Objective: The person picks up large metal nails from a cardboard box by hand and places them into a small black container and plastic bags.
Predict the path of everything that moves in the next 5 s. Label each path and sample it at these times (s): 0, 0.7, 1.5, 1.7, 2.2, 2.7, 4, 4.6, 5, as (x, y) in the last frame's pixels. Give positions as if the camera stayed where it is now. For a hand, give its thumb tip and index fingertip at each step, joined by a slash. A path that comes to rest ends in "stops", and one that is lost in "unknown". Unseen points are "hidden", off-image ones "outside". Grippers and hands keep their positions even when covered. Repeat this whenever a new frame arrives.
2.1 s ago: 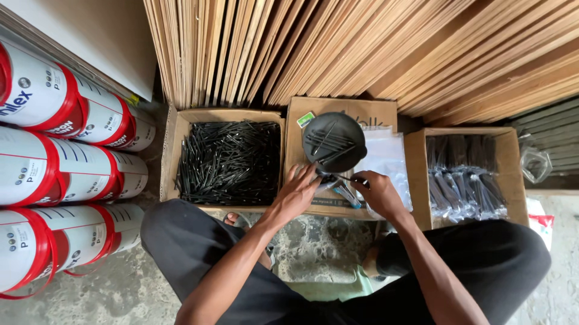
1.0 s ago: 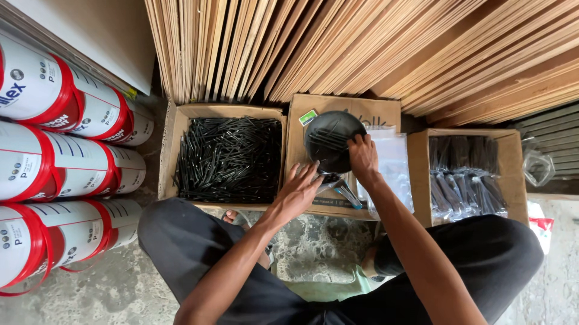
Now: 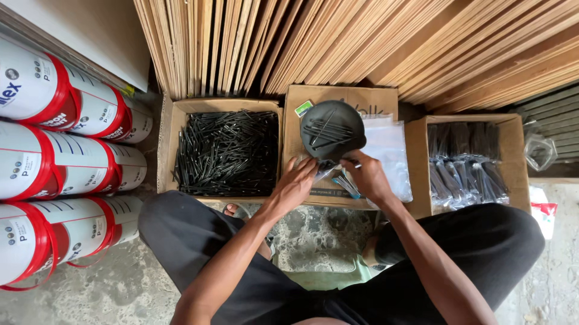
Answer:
clear plastic bag of nails: (324, 169) (324, 170) (326, 173) (326, 176) (317, 180) (323, 180) stops
left hand: (307, 181)/(316, 169) (308, 184)/(316, 171) (308, 178)/(317, 169) (311, 180)/(320, 170) (292, 177)/(300, 168) (298, 171)/(298, 175) (299, 179)/(306, 174) stops
right hand: (342, 162)/(343, 157) (330, 173)/(330, 178) (334, 180)/(342, 173) (322, 180)/(326, 166) (328, 180)/(327, 175) (340, 179)/(335, 180) (339, 188)/(335, 181) (335, 187)/(332, 182) (333, 183)/(333, 179)

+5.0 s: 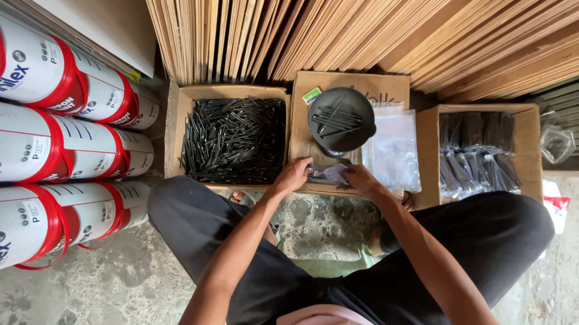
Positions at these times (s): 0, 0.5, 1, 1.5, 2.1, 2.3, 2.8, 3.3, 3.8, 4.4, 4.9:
clear plastic bag of nails: (329, 174) (327, 173) (331, 175) (336, 166) (336, 160) (337, 162) (336, 165) stops
small bunch of dark nails: hidden hidden hidden (345, 119) (361, 140) (359, 149) hidden hidden hidden hidden hidden
small bunch of dark nails: hidden hidden hidden hidden hidden hidden (340, 128) (336, 124) (351, 140) (354, 157) (345, 161)
left hand: (308, 171)/(315, 163) (312, 181)/(320, 156) (317, 174)/(321, 176) (315, 171)/(323, 176) (322, 174)/(323, 178) (323, 176)/(324, 176) (324, 179)/(324, 182) (327, 180)/(321, 184) (326, 179)/(322, 184) (326, 180)/(324, 188) (322, 178)/(322, 185)
right hand: (339, 173)/(339, 169) (334, 171)/(335, 173) (335, 173)/(337, 165) (362, 132)/(357, 127) (380, 137)/(379, 136) (373, 144)/(371, 143) (355, 136)/(353, 133) (346, 129)/(343, 126) (357, 145)/(361, 141) (348, 163)/(346, 155) (350, 161)/(346, 156)

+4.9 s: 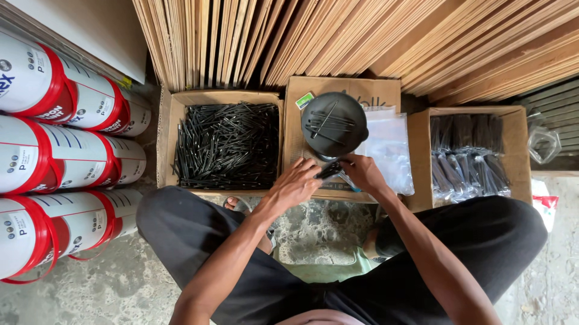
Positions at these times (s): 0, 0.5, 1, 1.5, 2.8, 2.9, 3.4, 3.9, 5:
small bunch of dark nails: hidden hidden hidden hidden (330, 131) (328, 129) (337, 139) (349, 172) hidden
right hand: (343, 163)/(340, 158) (346, 159)/(350, 162) (337, 147)/(336, 142) (341, 145)/(344, 139) (344, 144)/(340, 138) (341, 141)/(335, 135) (348, 145)/(348, 144) (357, 174)/(356, 173) (340, 131)/(343, 134)

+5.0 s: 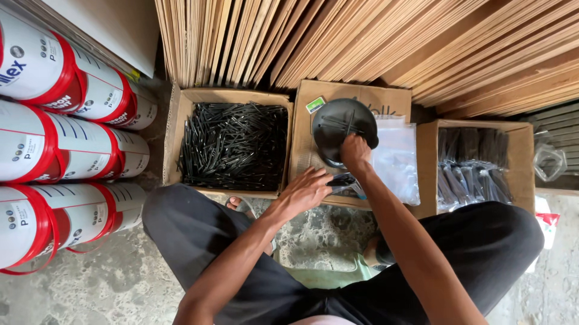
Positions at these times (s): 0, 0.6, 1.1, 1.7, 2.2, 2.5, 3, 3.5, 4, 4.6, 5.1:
small bunch of dark nails: (350, 128) (376, 169) (359, 176) (361, 171) hidden hidden hidden hidden hidden hidden hidden
small bunch of dark nails: hidden (347, 126) (347, 126) (347, 126) (341, 123) (340, 127) (349, 140) (357, 177) (346, 178) hidden hidden
right hand: (349, 137)/(351, 141) (355, 179)/(357, 173) (354, 181)/(352, 173) (359, 172)/(356, 167) (357, 135)/(355, 130) (354, 136)/(353, 137) (361, 154)/(364, 147) (353, 181)/(351, 176) (350, 180)/(344, 174) (355, 149)/(356, 144) (355, 141)/(352, 137)

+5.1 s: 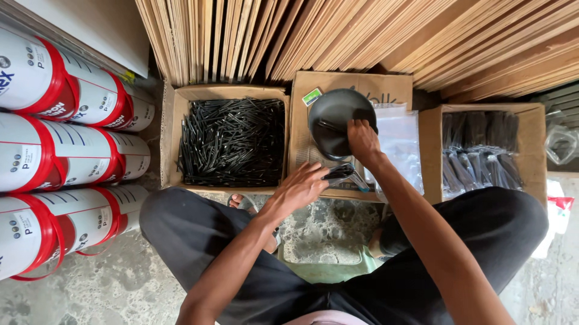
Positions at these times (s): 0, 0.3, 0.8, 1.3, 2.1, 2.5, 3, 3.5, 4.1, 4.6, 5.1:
long dark metal nail: (337, 126) (362, 135) (355, 173) hidden hidden hidden hidden hidden hidden hidden hidden
long dark metal nail: (335, 129) (335, 129) (335, 129) (335, 129) (335, 129) (335, 129) (343, 131) (362, 161) hidden hidden hidden
left hand: (322, 186)/(325, 189) (325, 182)/(325, 189) (323, 184)/(320, 187) (319, 186)/(323, 186) (323, 187)/(327, 186) (325, 184)/(335, 184) (322, 185)/(330, 187) (326, 183)/(324, 191) (322, 184)/(325, 188) (320, 187)/(323, 180) (334, 187)/(329, 174)
right hand: (354, 132)/(351, 127) (368, 134)/(370, 133) (364, 168)/(364, 168) (347, 177)/(342, 178) (344, 168)/(342, 165) (353, 143)/(354, 140) (357, 134)/(358, 132) (383, 152)/(380, 150) (356, 163)/(353, 162) (349, 178)/(350, 181) (359, 176)/(358, 178)

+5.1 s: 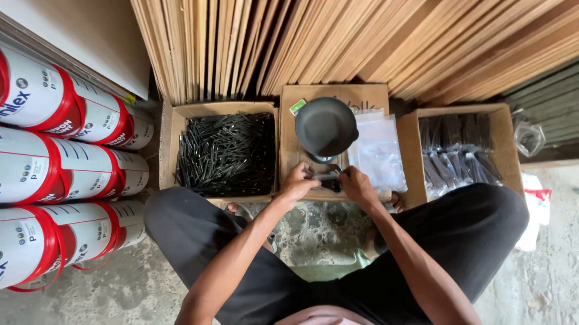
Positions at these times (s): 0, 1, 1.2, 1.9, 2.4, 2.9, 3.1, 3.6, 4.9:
left hand: (319, 183)/(314, 172) (306, 170)/(303, 167) (304, 170)/(301, 160) (304, 168)/(308, 165) (310, 175)/(310, 166) (299, 175)/(304, 172) (296, 174)/(304, 168) (302, 178)/(306, 170) (300, 179)/(294, 167)
right hand: (342, 174)/(343, 177) (333, 168)/(331, 165) (333, 172)/(332, 165) (342, 171)/(336, 161) (328, 179)/(323, 168) (340, 175)/(339, 171) (336, 177)/(337, 175) (334, 179)/(336, 177) (341, 185)/(344, 183)

